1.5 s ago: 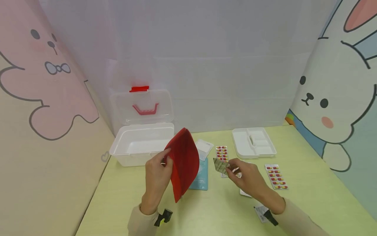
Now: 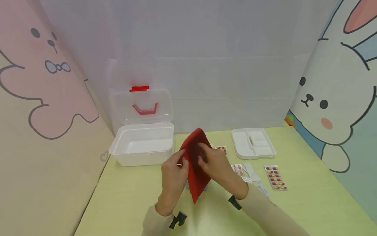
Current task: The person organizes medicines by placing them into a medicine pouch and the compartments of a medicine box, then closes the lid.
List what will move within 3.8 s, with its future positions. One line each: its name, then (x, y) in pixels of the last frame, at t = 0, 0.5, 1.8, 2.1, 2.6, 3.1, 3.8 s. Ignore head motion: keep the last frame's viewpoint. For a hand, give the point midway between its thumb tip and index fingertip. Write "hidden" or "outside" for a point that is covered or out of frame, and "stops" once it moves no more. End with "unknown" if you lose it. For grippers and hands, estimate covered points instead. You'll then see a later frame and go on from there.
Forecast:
red medicine pouch: (195, 165) (198, 167) (192, 162) (190, 161) (187, 161) stops
left hand: (185, 154) (190, 155) (182, 153) (176, 152) (173, 152) stops
right hand: (198, 152) (198, 159) (199, 152) (210, 139) (222, 142) (227, 154) (225, 158)

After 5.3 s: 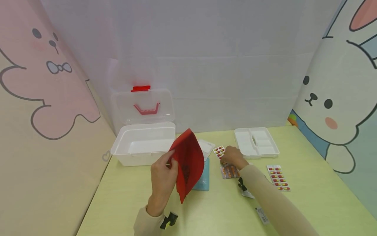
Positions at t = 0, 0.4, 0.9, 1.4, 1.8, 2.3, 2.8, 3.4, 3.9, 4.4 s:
red medicine pouch: (188, 163) (188, 164) (188, 164) (188, 163) (189, 163) (189, 161) (192, 159) (195, 159) stops
blister pack of red and yellow capsules: (221, 153) (221, 151) (229, 150) (236, 139) (235, 133) (231, 134) (221, 142) (206, 151) (199, 153) hidden
left hand: (174, 155) (175, 155) (174, 155) (174, 154) (175, 154) (175, 153) (178, 151) (184, 149) (187, 150) (188, 151)
right hand: (224, 161) (225, 159) (233, 150) (237, 138) (237, 133) (232, 135) (222, 144) (205, 154) (199, 158) (198, 162)

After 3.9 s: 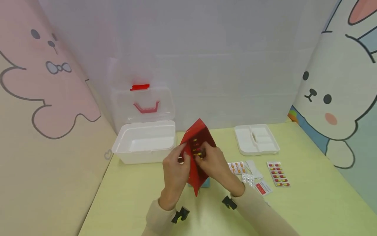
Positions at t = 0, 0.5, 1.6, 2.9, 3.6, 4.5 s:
red medicine pouch: (195, 157) (197, 156) (192, 153) (173, 152) (174, 153) (176, 155)
blister pack of red and yellow capsules: (197, 150) hidden (191, 161) (172, 161) (173, 163) (176, 165)
light blue flat packet: (206, 183) (206, 183) (206, 183) (206, 183) (194, 172) (198, 172)
left hand: (186, 148) (187, 149) (178, 146) (157, 146) (158, 148) (160, 149)
right hand: (198, 155) (197, 159) (205, 146) (209, 148) (200, 168) (202, 172)

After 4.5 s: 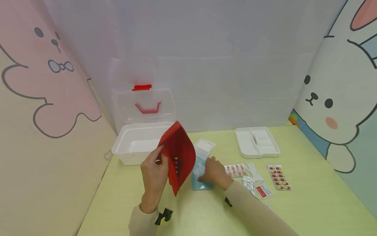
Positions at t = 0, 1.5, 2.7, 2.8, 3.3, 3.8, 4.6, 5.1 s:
red medicine pouch: (178, 156) (183, 157) (188, 155) (189, 155) (193, 157) (198, 158) (197, 160) (195, 158)
blister pack of red and yellow capsules: (177, 166) (181, 166) (191, 164) (191, 164) hidden hidden hidden hidden
light blue flat packet: (201, 174) (217, 161) (217, 155) (214, 156) (208, 157) (204, 151) (201, 154) (197, 160)
left hand: (162, 150) (168, 150) (177, 146) (177, 146) (184, 148) (189, 149) (188, 151) (183, 150)
right hand: (202, 173) (220, 155) (218, 148) (216, 150) (207, 151) (202, 159) (202, 164) (213, 150)

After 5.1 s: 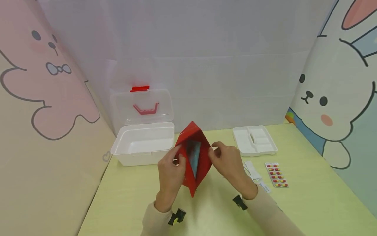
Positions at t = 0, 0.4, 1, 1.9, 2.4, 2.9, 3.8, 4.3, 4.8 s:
red medicine pouch: (193, 157) (188, 157) (178, 157) (180, 158) stops
light blue flat packet: (194, 156) (188, 156) (176, 156) (180, 157) stops
white and blue gauze packet: (201, 147) (201, 147) (201, 147) (201, 147) (200, 147) (201, 146) (198, 148) (206, 133) (217, 129)
left hand: (181, 150) (174, 150) (162, 151) (166, 151) (165, 151) (166, 152) (164, 152) (165, 150) (166, 149)
right hand: (211, 149) (217, 141) (209, 143) (197, 151) (198, 152) (200, 154) (204, 151) (210, 138) (220, 130)

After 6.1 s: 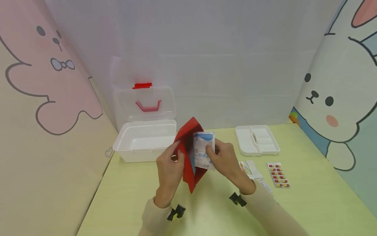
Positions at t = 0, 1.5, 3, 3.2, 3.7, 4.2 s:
white and blue gauze packet: (204, 150) (199, 150) (195, 155) stops
left hand: (179, 146) (189, 148) (181, 147) stops
right hand: (205, 146) (198, 154) (210, 144) (218, 142) (235, 140) (235, 150)

